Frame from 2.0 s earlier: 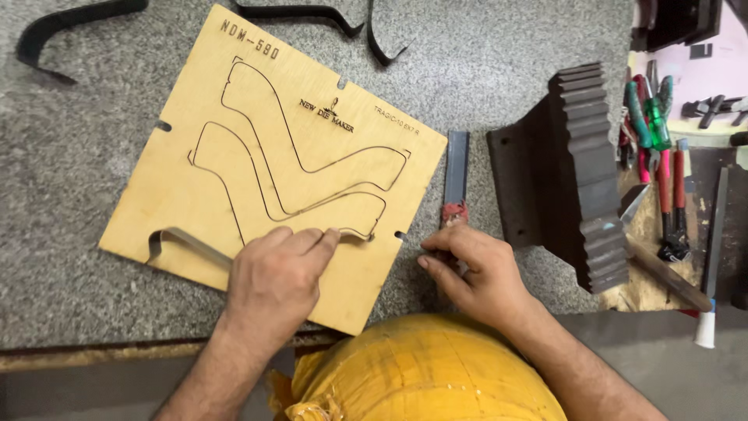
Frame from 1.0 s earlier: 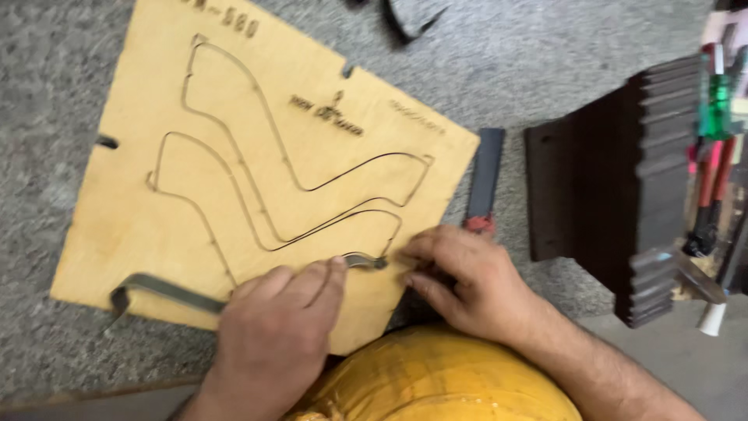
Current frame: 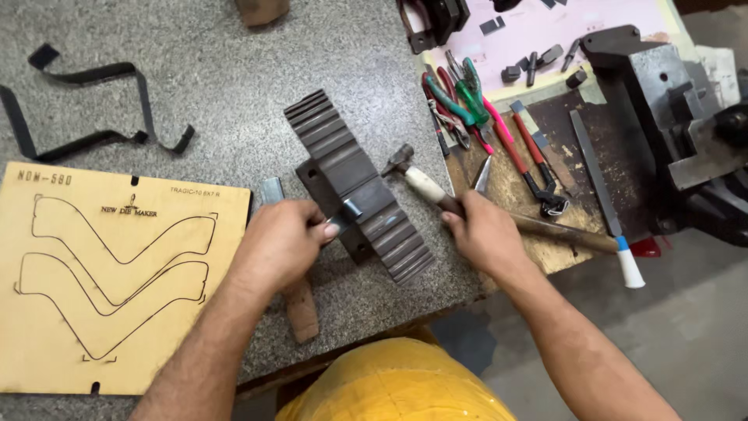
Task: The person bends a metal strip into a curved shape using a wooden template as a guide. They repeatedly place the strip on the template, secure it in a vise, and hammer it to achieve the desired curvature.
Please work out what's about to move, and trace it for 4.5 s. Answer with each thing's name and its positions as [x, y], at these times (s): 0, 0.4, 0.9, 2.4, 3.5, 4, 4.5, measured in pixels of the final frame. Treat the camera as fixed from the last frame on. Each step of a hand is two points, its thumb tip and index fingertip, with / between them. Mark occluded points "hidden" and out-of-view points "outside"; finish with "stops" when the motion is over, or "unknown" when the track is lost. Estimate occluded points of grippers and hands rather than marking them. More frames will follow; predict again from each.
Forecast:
bent metal strip: [339, 219] [490, 285] [684, 254] [654, 246] [438, 246] outside outside
small hammer with white tape: [435, 193] [603, 294] outside outside [593, 193] [557, 202] [557, 202]
left hand: [340, 225]/[324, 227] [489, 281]/[483, 260] [691, 250]/[679, 245] [664, 237]/[655, 232] [458, 239]/[433, 206] [76, 353]/[86, 328] [53, 339]/[65, 314]
right hand: [448, 216]/[462, 208] [603, 331]/[587, 316] [722, 347]/[731, 333] [710, 322]/outside [607, 239]/[614, 207] [433, 297]/[437, 286] [165, 327]/[150, 313]

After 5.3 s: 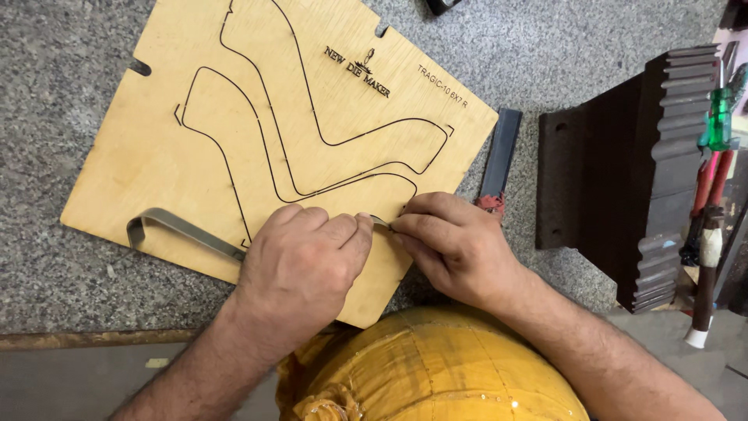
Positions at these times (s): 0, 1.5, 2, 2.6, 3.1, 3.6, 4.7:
bent metal strip: [248, 256] [248, 283] [441, 306] outside outside outside outside
steel lever handle of bench cutter: [710, 372] [710, 372] [710, 372] [710, 372] [665, 390] [697, 407] [683, 411]
left hand: [355, 245]/[364, 216] [362, 259]/[365, 252] [464, 321]/[467, 273] outside outside outside outside
right hand: [407, 240]/[400, 223] [408, 257]/[407, 242] [537, 328]/[555, 325] outside [672, 363]/[671, 373] [692, 377]/[688, 389] [680, 380]/[671, 382]

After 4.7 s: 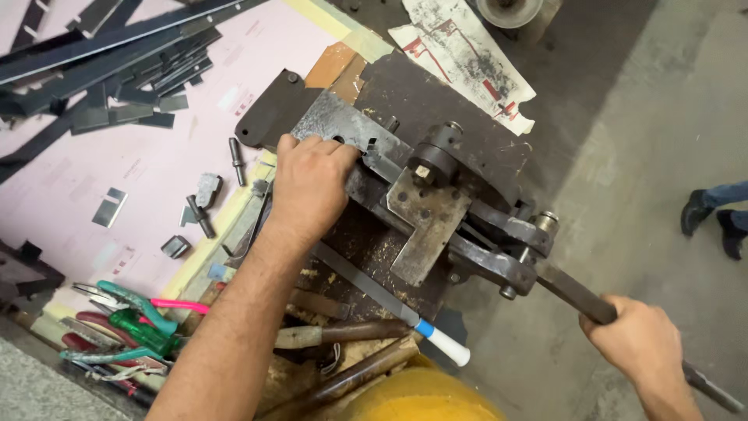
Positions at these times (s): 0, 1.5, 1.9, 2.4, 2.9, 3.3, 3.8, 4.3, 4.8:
bent metal strip: [267, 208] outside outside outside outside outside outside outside outside
large cross-peen hammer: [345, 380] [345, 380] [345, 380] [345, 380] [345, 380] [345, 380] [345, 380] [345, 380] [339, 363]
steel lever handle of bench cutter: [637, 333] hidden hidden hidden hidden hidden hidden hidden [637, 312]
left hand: [331, 170]/[350, 159] outside outside outside outside outside outside outside outside
right hand: [584, 317]/[590, 315] outside outside outside outside outside outside outside [334, 401]/[324, 369]

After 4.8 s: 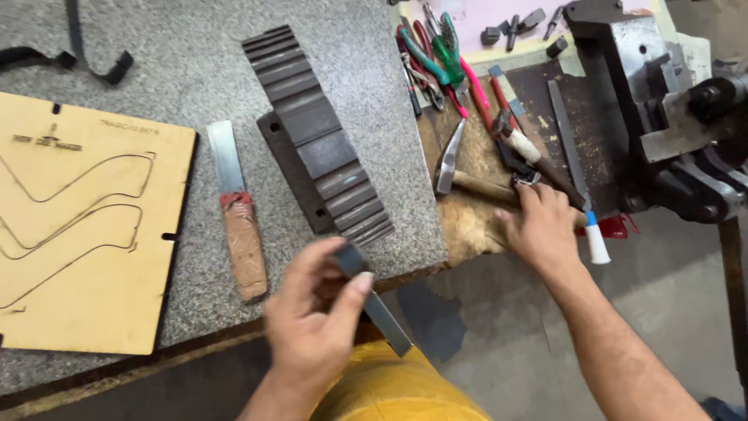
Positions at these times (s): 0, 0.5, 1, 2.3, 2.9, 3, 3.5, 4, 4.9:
bent metal strip: [374, 302] [377, 297] [372, 288] [385, 277] [392, 278] [396, 278] [396, 281] [391, 288] outside
large cross-peen hammer: [503, 194] [529, 220] [488, 328] [479, 324] [481, 327] [465, 308] [479, 321] [492, 281] [396, 241]
left hand: [366, 278]/[344, 238] [371, 253]/[351, 212] [375, 249]/[359, 214] [384, 240]/[363, 205] [386, 239]/[363, 205] [387, 241]/[364, 203] [386, 240]/[361, 206] [374, 245]/[346, 209] [44, 298]/[45, 257]
right hand: [496, 206]/[517, 177] [526, 247]/[529, 240] [476, 389]/[504, 328] [471, 370]/[493, 306] [471, 370]/[497, 307] [464, 371]/[483, 307] [476, 363]/[493, 299] [492, 339]/[515, 276] [274, 281]/[272, 263]

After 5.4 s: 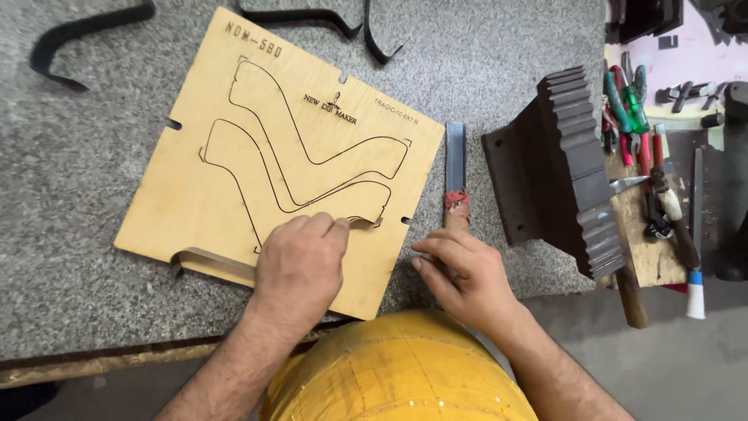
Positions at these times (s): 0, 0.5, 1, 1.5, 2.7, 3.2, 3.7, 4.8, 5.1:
bent metal strip: [257, 274] [261, 263] [256, 248] [251, 243] [371, 246] [493, 217] [520, 211] stops
large cross-peen hammer: [625, 257] [625, 257] [625, 257] [625, 257] [625, 257] [602, 247] [621, 265] [693, 236] [690, 231]
left hand: [336, 245]/[342, 227] [341, 247]/[348, 230] [329, 242]/[342, 217] [320, 249]/[328, 229] [411, 257]/[417, 241] [558, 208]/[537, 191] [573, 206]/[536, 194] [577, 215]/[543, 194] [572, 216]/[540, 195]
right hand: [419, 263]/[419, 248] [405, 236]/[401, 216] [380, 230]/[380, 217] [383, 226]/[382, 215] [472, 241]/[482, 235] [598, 259]/[623, 243] [624, 279]/[607, 245] [681, 267]/[704, 218] [679, 266]/[708, 216]

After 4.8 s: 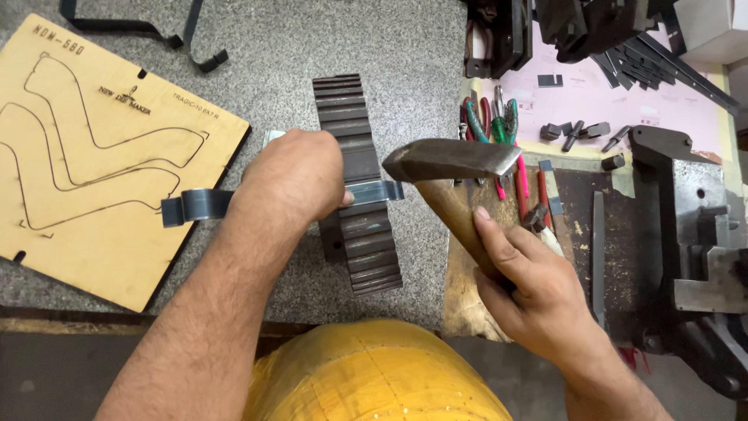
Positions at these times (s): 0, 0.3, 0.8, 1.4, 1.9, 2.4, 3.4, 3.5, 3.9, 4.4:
bent metal strip: [280, 200] [278, 197] [276, 198] [278, 197] [278, 211] [123, 197] outside outside [1, 213] [2, 201]
large cross-peen hammer: [467, 228] [456, 219] [438, 229] [443, 239] [483, 246] [499, 279] [339, 270] stops
left hand: [350, 205]/[321, 184] [345, 206]/[321, 185] [343, 204]/[321, 179] [342, 202]/[321, 178] [343, 204]/[318, 197] [124, 209]/[132, 206] [78, 220]/[103, 199] [77, 219]/[102, 198] [75, 215]/[101, 193] [65, 216]/[86, 203]
right hand: [478, 272]/[472, 206] [477, 270]/[468, 201] [468, 279]/[449, 214] [465, 288]/[450, 222] [476, 284]/[498, 223] [496, 298]/[515, 256] [157, 232]/[155, 213] [152, 219]/[147, 200] [142, 208]/[135, 181] [145, 202]/[143, 189]

